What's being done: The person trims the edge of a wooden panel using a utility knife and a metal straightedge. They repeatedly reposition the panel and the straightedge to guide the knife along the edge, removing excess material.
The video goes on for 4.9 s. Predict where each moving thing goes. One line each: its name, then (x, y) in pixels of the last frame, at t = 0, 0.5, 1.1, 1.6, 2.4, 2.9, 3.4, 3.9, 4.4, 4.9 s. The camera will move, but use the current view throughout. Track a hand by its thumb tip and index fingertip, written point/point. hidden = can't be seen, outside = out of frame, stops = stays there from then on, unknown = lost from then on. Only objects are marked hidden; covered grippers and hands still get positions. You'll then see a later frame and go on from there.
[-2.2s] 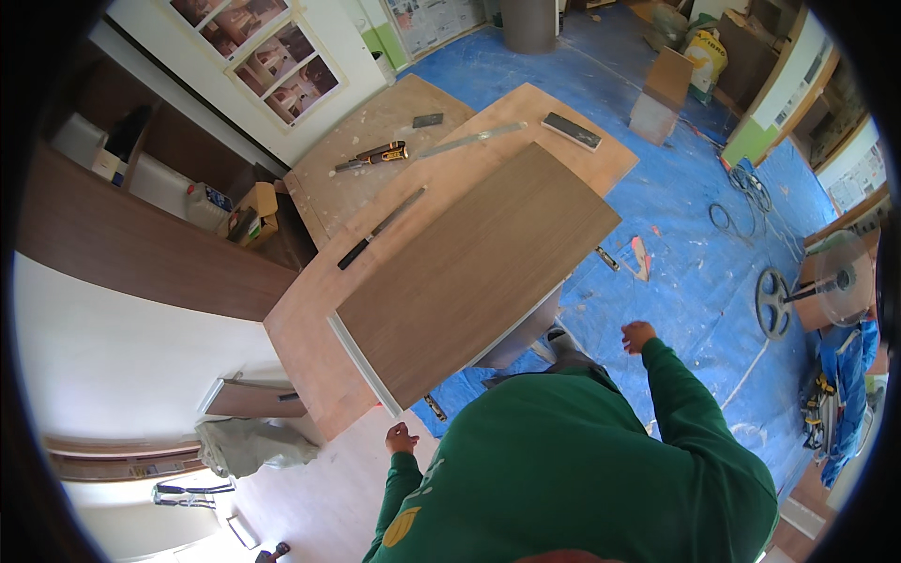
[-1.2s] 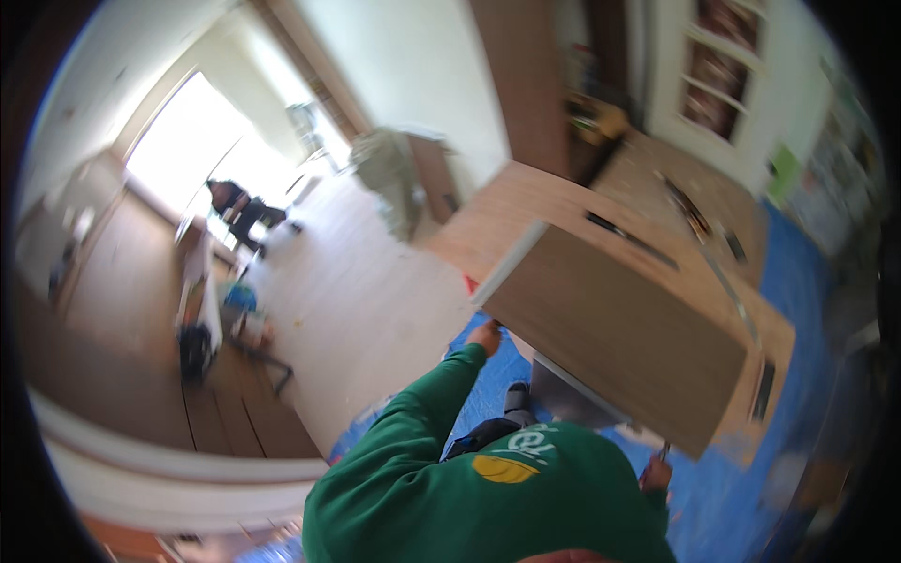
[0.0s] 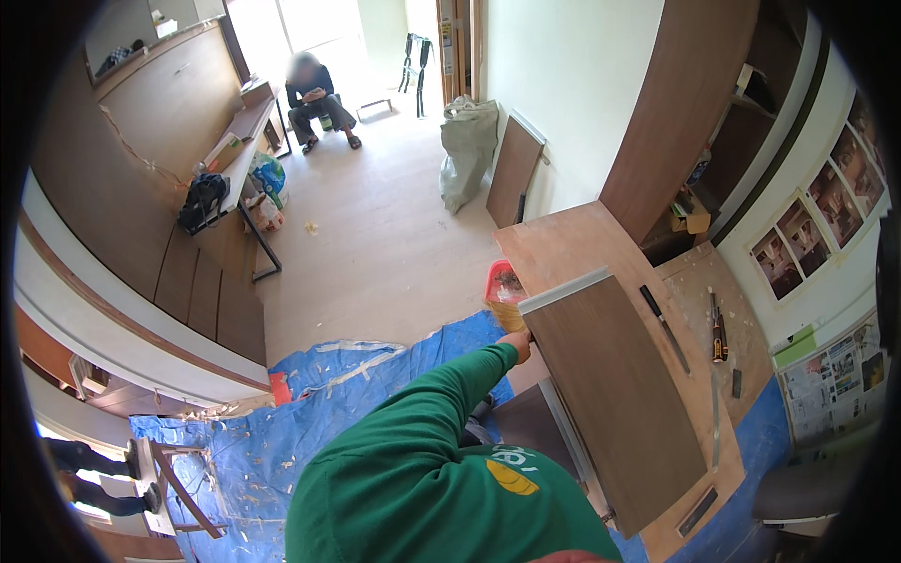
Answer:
left hand: (523, 349)/(526, 337) (525, 348)/(525, 340) (519, 348)/(517, 345) (517, 350)/(513, 347) (524, 352)/(519, 346) (444, 395)/(430, 393) (453, 393)/(454, 385) (602, 393)/(626, 362) (627, 390)/(630, 363) (629, 393)/(630, 366)
right hand: (589, 515)/(584, 523) (592, 515)/(584, 521) (586, 509)/(586, 512) (584, 513)/(589, 515) (585, 513)/(585, 516) (575, 516)/(572, 519) (559, 509)/(552, 518) (498, 533)/(476, 525) (647, 561)/(652, 562) (684, 529)/(687, 540)

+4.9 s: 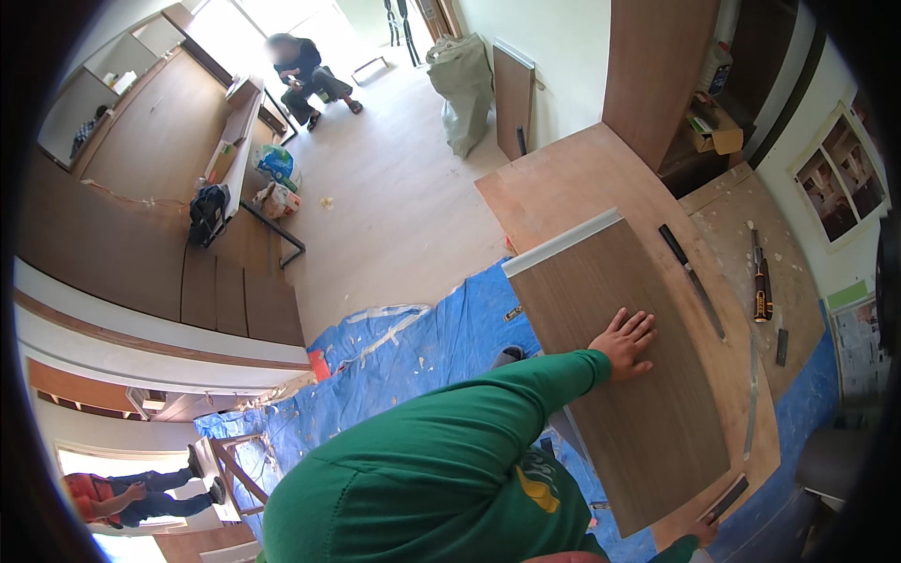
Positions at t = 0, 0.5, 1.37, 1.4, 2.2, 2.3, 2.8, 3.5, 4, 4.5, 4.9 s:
dark rectangular sanding block: (726, 498) (761, 462) (741, 331) stops
right hand: (713, 515)/(715, 526) (731, 480)/(740, 483) (726, 433)/(722, 444) (722, 433)/(723, 440) (712, 427)/(728, 425) stops

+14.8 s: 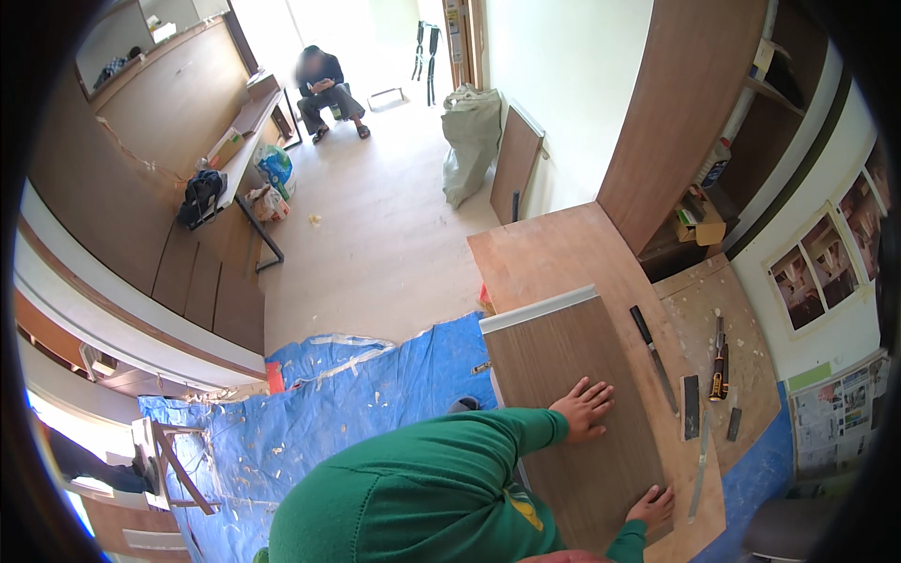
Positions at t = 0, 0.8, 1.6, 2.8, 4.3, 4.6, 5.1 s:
brown wooden panel with metal edge strip: (580, 419) (580, 419) (580, 419) (580, 419) (594, 433) (591, 448) (586, 443)
long metal file with black handle: (655, 356) (655, 356) (655, 356) (665, 360) (344, 522) (298, 506) (322, 510)
right hand: (657, 488)/(671, 491) (657, 488)/(671, 490) (654, 489)/(669, 491) (670, 355)/(666, 367) (339, 514)/(337, 509) (292, 489)/(290, 486) (300, 495)/(298, 494)

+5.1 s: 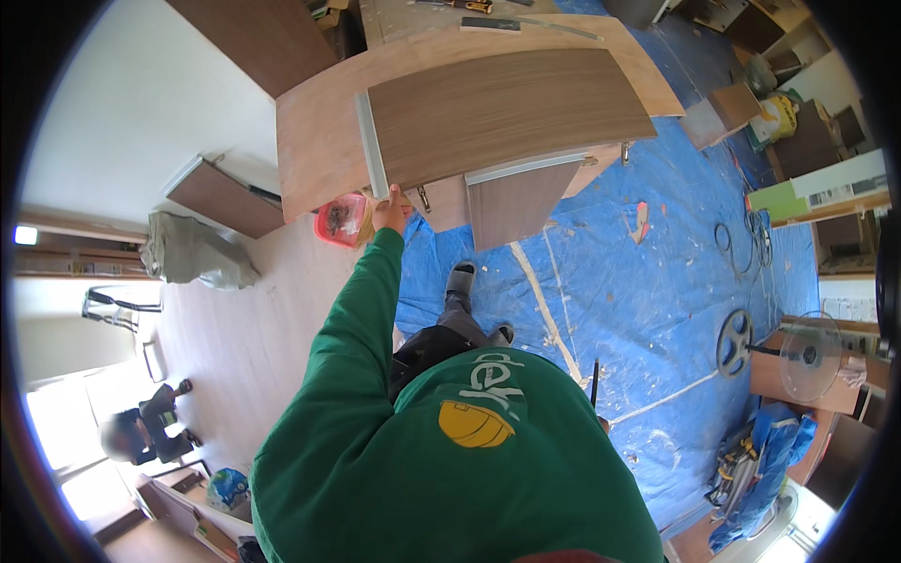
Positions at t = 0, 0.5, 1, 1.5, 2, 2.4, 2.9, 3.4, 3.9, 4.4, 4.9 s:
brown wooden panel with metal edge strip: (504, 113) (492, 112) (496, 109) (509, 112) (443, 116) stops
long metal file with black handle: (595, 391) (605, 381) (602, 379) (596, 392) (593, 392) (560, 327) (439, 339) (414, 356) (403, 378) (407, 381) (413, 359)
left hand: (400, 185)/(403, 200) (406, 214)/(379, 185) (478, 199)/(456, 164) (454, 205)/(453, 169) (487, 272)/(475, 265) (420, 231)/(410, 234) (426, 153)/(434, 122) (405, 194)/(438, 157) (410, 194)/(439, 162) (413, 198)/(441, 165) (419, 188)/(443, 161)
right hand: (584, 419)/(582, 422) (591, 415)/(590, 415) (594, 411)/(592, 411) (580, 428)/(581, 429) (585, 403)/(586, 405) (554, 337)/(544, 347) (427, 348)/(425, 362) (394, 359)/(395, 366) (383, 380)/(382, 388) (386, 386)/(387, 394) (393, 370)/(397, 380)

